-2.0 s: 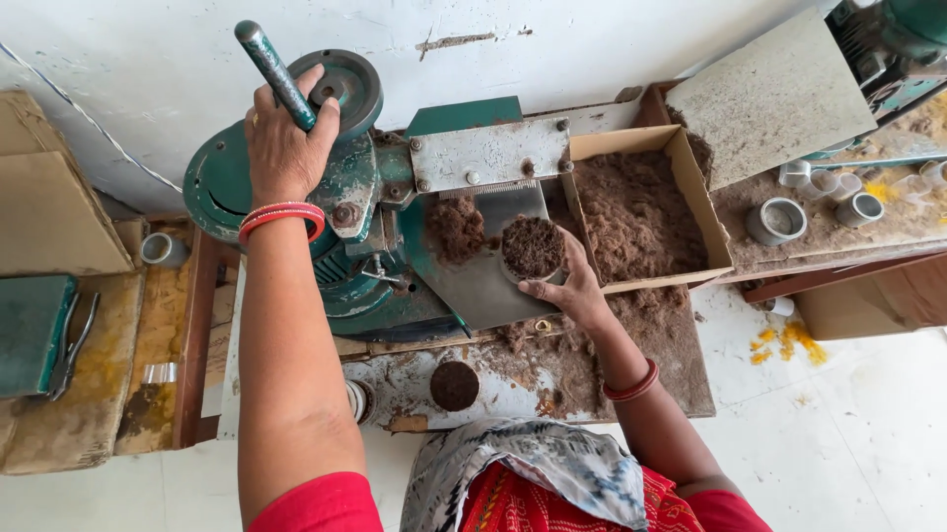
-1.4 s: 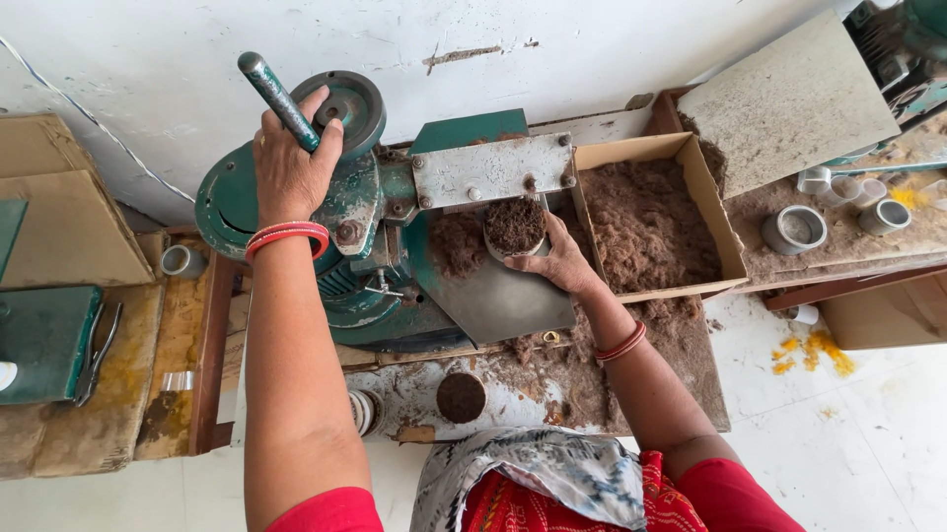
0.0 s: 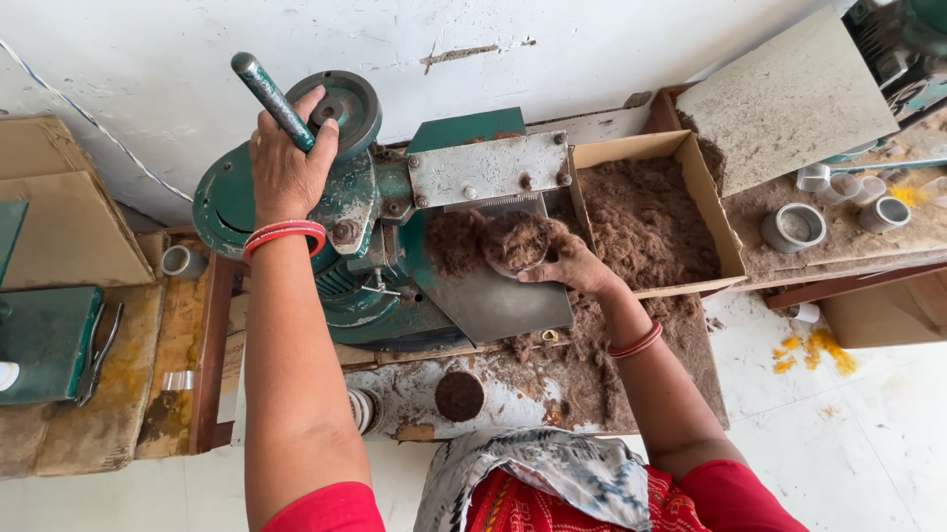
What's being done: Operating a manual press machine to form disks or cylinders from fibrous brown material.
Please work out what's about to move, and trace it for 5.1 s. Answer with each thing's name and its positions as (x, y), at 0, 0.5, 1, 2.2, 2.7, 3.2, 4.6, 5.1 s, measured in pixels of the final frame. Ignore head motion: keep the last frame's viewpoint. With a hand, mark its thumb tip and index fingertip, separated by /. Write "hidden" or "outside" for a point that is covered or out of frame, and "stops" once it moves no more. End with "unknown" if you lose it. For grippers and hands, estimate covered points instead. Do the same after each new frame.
metal cylinder mold filled with brown fiber: (516, 244) (517, 228) (513, 215) (515, 227) (519, 210) (516, 242) (513, 242) (513, 230)
right hand: (523, 277)/(518, 227) (505, 254)/(527, 201) (503, 230)/(531, 192) (503, 250)/(514, 206) (501, 231)/(500, 220) (521, 283)/(529, 214) (528, 277)/(532, 226) (504, 254)/(512, 207)

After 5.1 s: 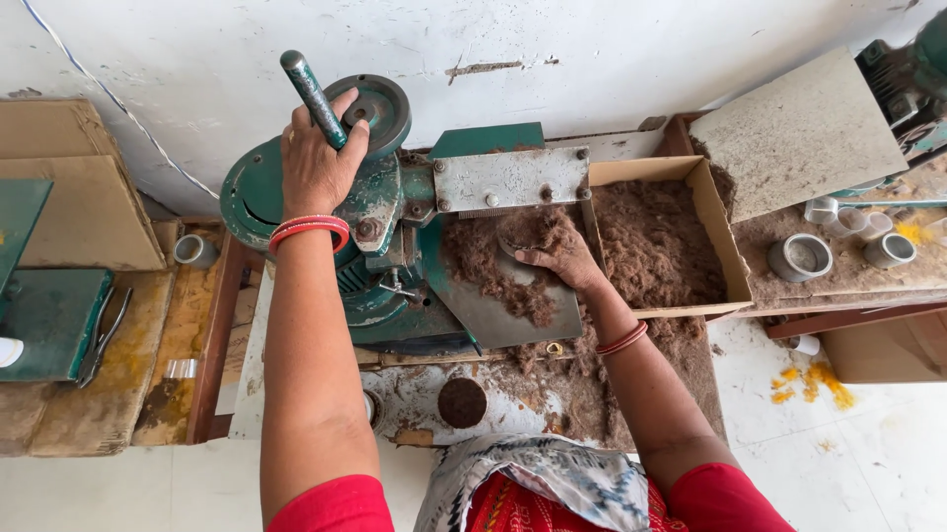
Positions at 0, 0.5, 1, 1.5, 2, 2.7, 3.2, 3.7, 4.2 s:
right hand: (519, 256)/(529, 211) (516, 225)/(520, 195) (539, 286)/(542, 232) (516, 258)/(529, 215) (517, 225)/(518, 192) (523, 268)/(537, 218) (520, 244)/(533, 206) (529, 244)/(543, 206) (528, 270)/(550, 220)

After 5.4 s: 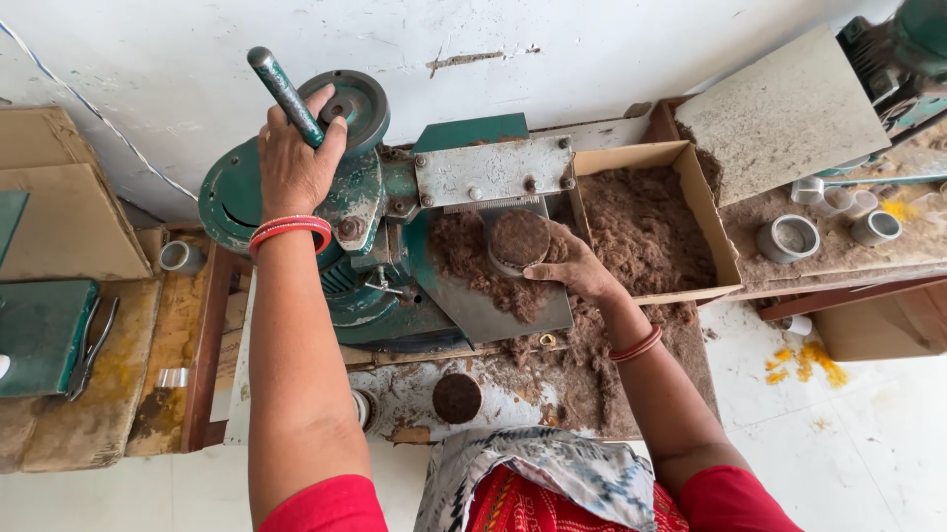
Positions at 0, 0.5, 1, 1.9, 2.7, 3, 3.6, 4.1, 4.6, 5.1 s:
metal cylinder mold filled with brown fiber: (519, 242) (515, 226) (514, 210) (514, 225) (519, 241) (518, 236) (516, 213) (523, 244) (515, 227) (514, 211)
right hand: (526, 277)/(532, 219) (511, 244)/(529, 196) (504, 217)/(510, 188) (509, 242)/(524, 195) (526, 270)/(536, 216) (514, 261)/(527, 207) (503, 220)/(504, 200) (531, 277)/(540, 219) (509, 248)/(523, 199) (506, 214)/(510, 182)

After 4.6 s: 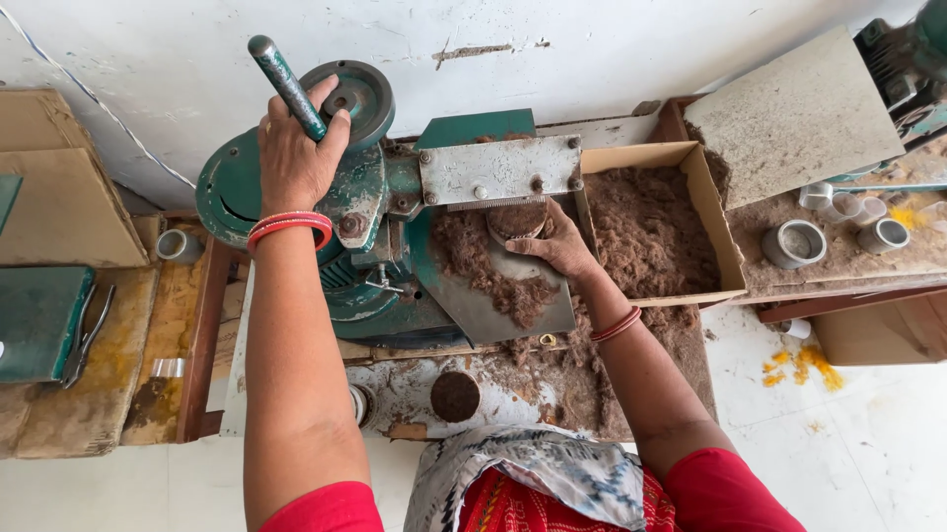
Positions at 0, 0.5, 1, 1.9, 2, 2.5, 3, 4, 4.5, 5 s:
right hand: (510, 244)/(525, 195) (508, 210)/(512, 178) (528, 272)/(536, 206) (507, 209)/(510, 178) (510, 215)/(515, 184) (513, 273)/(537, 212) (508, 236)/(521, 195) (515, 262)/(531, 207) (507, 225)/(514, 194) (519, 258)/(534, 204)

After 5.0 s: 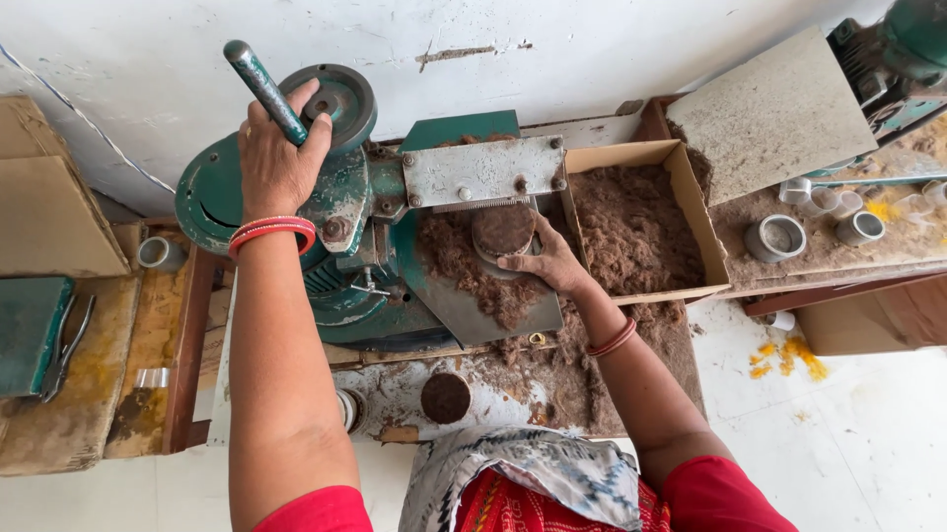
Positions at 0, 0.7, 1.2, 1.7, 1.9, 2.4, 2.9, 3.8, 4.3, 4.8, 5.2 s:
metal cylinder mold filled with brown fiber: (503, 235) (499, 222) (499, 211) (507, 238) (501, 230) (500, 212) (511, 244) (501, 212) (509, 245) (501, 228) (501, 214)
right hand: (506, 260)/(520, 206) (494, 239)/(505, 194) (495, 220)/(506, 177) (501, 272)/(517, 212) (498, 254)/(510, 202) (491, 218)/(496, 182) (517, 284)/(518, 223) (492, 222)/(496, 195) (511, 279)/(521, 217) (497, 250)/(509, 202) (492, 222)/(497, 197)

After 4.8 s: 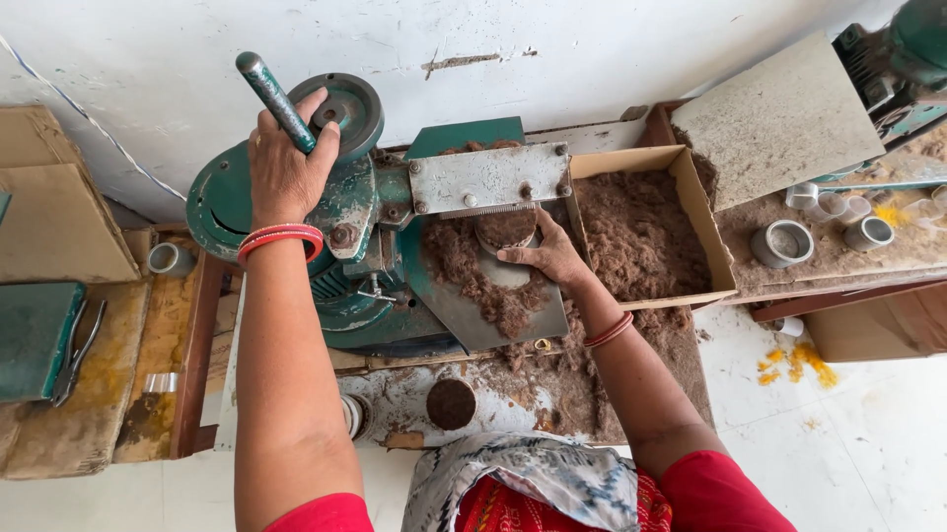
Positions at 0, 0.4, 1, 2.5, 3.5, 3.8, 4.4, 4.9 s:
right hand: (502, 253)/(514, 205) (497, 226)/(503, 201) (523, 284)/(526, 227) (510, 287)/(525, 219) (504, 252)/(524, 202) (523, 282)/(532, 217) (498, 234)/(507, 195) (506, 259)/(520, 207)

